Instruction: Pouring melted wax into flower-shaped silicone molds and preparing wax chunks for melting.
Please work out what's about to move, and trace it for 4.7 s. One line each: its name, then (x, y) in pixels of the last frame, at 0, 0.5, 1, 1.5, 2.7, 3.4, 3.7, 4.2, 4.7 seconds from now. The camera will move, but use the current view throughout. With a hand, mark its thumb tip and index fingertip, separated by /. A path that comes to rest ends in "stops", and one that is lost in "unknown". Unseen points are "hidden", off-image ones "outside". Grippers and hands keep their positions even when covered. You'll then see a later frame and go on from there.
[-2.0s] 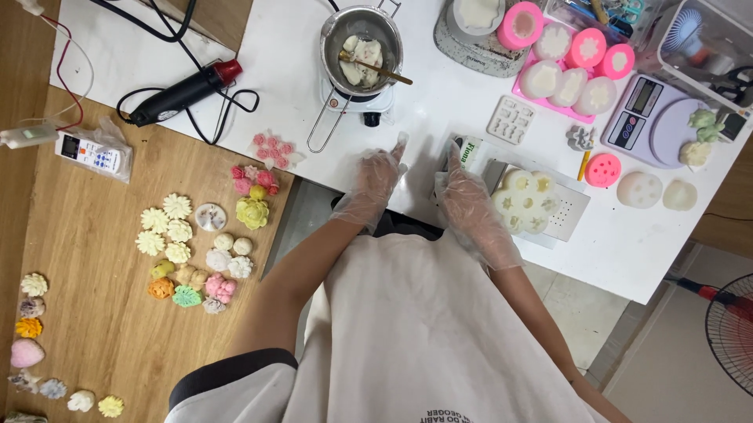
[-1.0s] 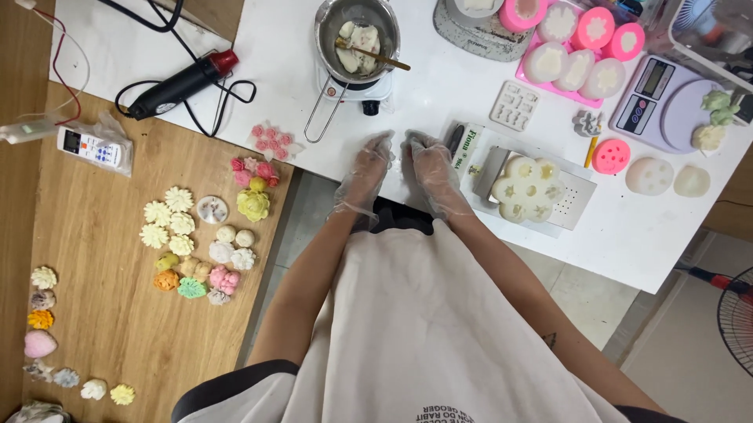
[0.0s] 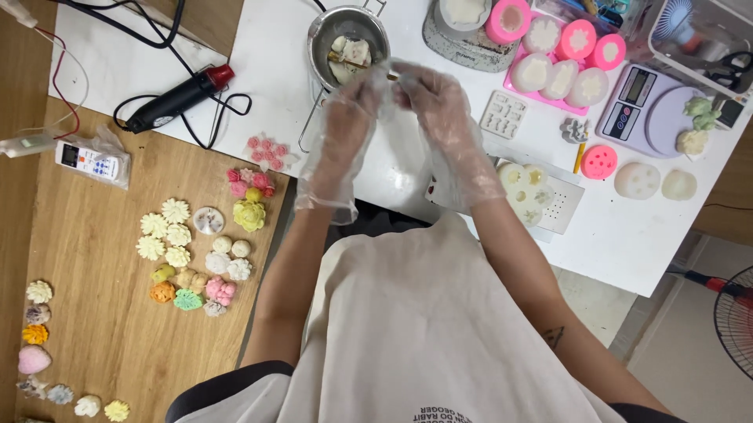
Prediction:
steel melting pot with wire handle: (348, 47) (348, 47) (348, 47) (345, 76) (349, 53) stops
small gold spoon: (360, 67) (360, 67) (360, 67) (364, 83) (359, 35) (349, 34) (355, 34) (357, 36) (385, 25)
left hand: (381, 78)/(385, 70) (337, 56)/(349, 73) (315, 102)/(303, 114) (320, 122)/(337, 136) (320, 115)/(337, 126) (315, 112)/(333, 125) (307, 109)/(327, 123) (301, 111)/(301, 114) (252, 102)/(223, 146)
right hand: (409, 82)/(397, 67) (383, 73)/(373, 51) (389, 95)/(411, 62) (365, 49)/(366, 51) (382, 10)/(372, 28) (343, 6)/(354, 21) (360, 18)/(370, 29) (364, 38)/(369, 35) (409, 25)/(402, 28)

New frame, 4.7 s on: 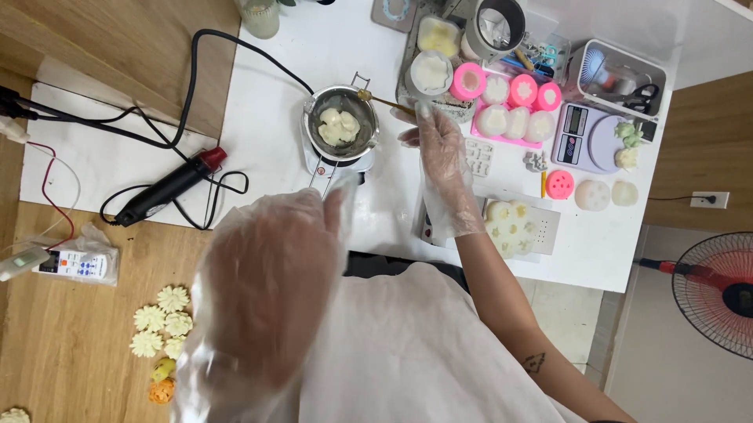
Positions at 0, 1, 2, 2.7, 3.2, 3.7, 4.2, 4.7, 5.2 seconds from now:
small gold spoon: (393, 105) (396, 126) (423, 140) (414, 146) (414, 143) (410, 141) (411, 136) (395, 126) (369, 128)
left hand: (321, 207)/(294, 252) (342, 232)/(337, 285) (323, 173)/(338, 188) (323, 168)/(342, 187) (324, 168)/(343, 187) (326, 169)/(345, 188) (326, 170)/(346, 188) (329, 171)/(347, 187) (334, 170)/(350, 185)
right hand: (422, 107)/(408, 105) (437, 126)/(409, 124) (443, 132)/(428, 138) (439, 132)/(420, 142) (435, 130)/(421, 137) (431, 127)/(418, 135) (428, 120)/(415, 130) (400, 103)/(396, 120) (369, 105)/(379, 117)

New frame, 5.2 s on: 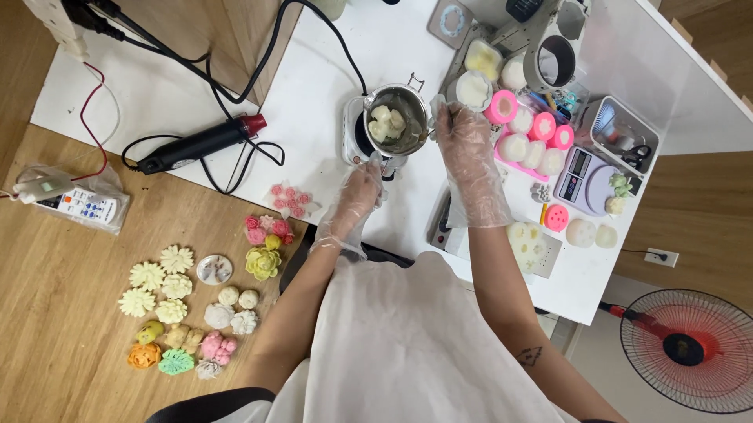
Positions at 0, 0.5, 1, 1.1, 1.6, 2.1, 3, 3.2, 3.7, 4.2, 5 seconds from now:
steel melting pot with wire handle: (397, 121) (396, 121) (396, 122) (397, 121) (396, 121) (397, 119) (391, 126) (388, 120) (379, 130) (390, 119) (389, 123)
small gold spoon: (433, 127) (410, 127) (408, 129) (408, 128) (409, 125) (411, 124) (421, 114) (419, 106) (415, 108) (409, 116) (448, 98)
left hand: (377, 159)/(385, 178) (380, 160)/(387, 179) (380, 160)/(386, 181) (380, 160)/(385, 181) (380, 158)/(386, 179) (379, 157)/(384, 178) (373, 179)/(374, 175) (369, 181)/(371, 162) (360, 196)/(357, 178) (377, 181)/(376, 165) (366, 195)/(372, 169)
right hand: (440, 106)/(443, 120) (412, 93)/(425, 107) (407, 92)/(422, 105) (408, 91)/(422, 103) (409, 88)/(423, 106) (413, 85)/(423, 103) (425, 85)/(424, 114) (433, 77)/(427, 105) (429, 88)/(420, 110) (420, 101)/(413, 116) (459, 81)/(446, 99)

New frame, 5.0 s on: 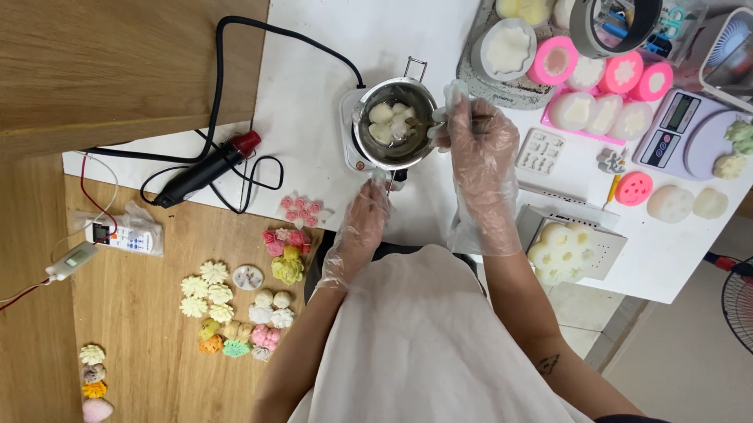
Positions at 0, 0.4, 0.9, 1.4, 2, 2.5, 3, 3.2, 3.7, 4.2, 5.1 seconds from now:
small gold spoon: (445, 120) (414, 145) (419, 151) (417, 155) (410, 156) (412, 154) (416, 151) (416, 153) (420, 147) (418, 148) (437, 134)
left hand: (375, 209)/(378, 183) (380, 202)/(383, 187) (374, 181)/(388, 195) (378, 183)/(390, 194) (383, 186)/(391, 187) (384, 182)/(394, 193) (387, 185)/(386, 177) (391, 186)/(386, 177) (384, 180)/(394, 188) (384, 183)/(395, 192) (387, 183)/(399, 192)
right hand: (455, 98)/(444, 118) (421, 128)/(423, 144) (432, 133)/(435, 147) (423, 132)/(433, 143) (408, 133)/(417, 151) (412, 128)/(422, 146) (420, 123)/(425, 138) (422, 118)/(426, 136) (428, 109)/(430, 128) (427, 108)/(425, 122) (446, 124)/(444, 121)

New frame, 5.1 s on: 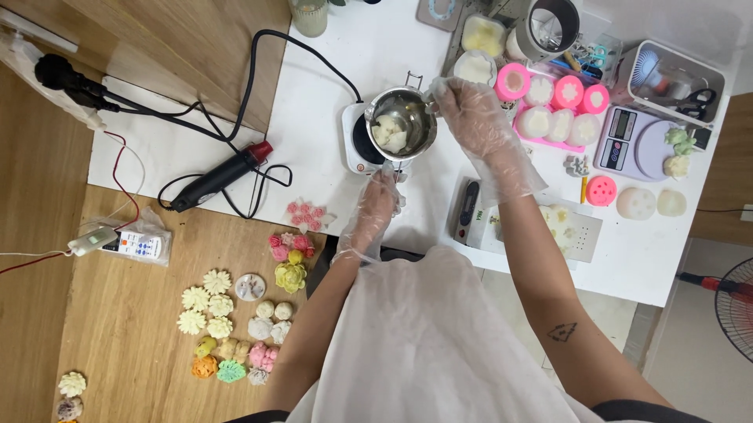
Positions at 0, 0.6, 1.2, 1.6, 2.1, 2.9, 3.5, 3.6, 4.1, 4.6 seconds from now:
small gold spoon: (428, 105) (445, 128) (434, 130) (425, 127) (433, 120) (436, 122) (434, 117) (427, 122) (422, 133) (410, 135)
left hand: (389, 165)/(400, 179) (389, 169)/(399, 180) (391, 179)/(389, 177) (384, 179)/(380, 169) (383, 175)/(383, 174) (379, 164)/(387, 176) (383, 163)/(393, 181) stops
right hand: (435, 91)/(433, 96) (457, 124)/(449, 131) (446, 131)/(443, 131) (440, 125)/(439, 123) (450, 106)/(437, 117) (444, 116)/(440, 119) (442, 112)/(438, 114) (443, 115)/(437, 116) (432, 126)/(432, 129) (417, 131)/(425, 133)

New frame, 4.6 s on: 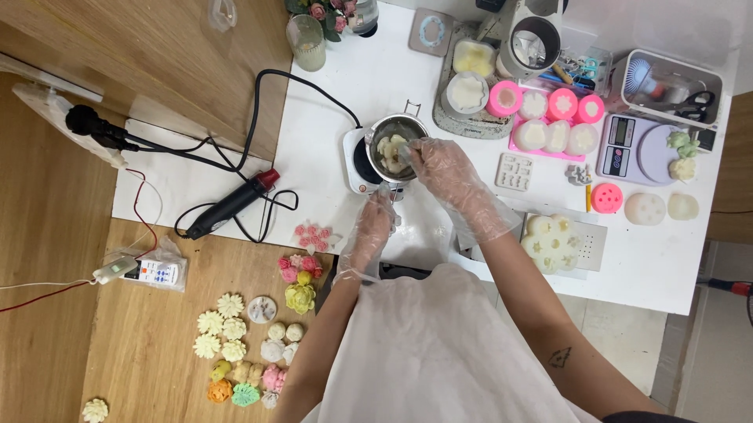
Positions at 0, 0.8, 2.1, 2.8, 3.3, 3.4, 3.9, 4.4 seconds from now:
small gold spoon: (404, 154) (404, 142) (404, 142) (402, 138) (410, 130) stops
left hand: (383, 188)/(396, 202) (383, 205)/(383, 193) (371, 181)/(384, 201) stops
right hand: (409, 150)/(418, 152) (412, 137)/(416, 136) (406, 134)/(410, 134) (405, 130)/(410, 133) (412, 121)/(415, 124) (411, 124)/(414, 127) (405, 130)/(409, 131) (407, 127)/(412, 132)

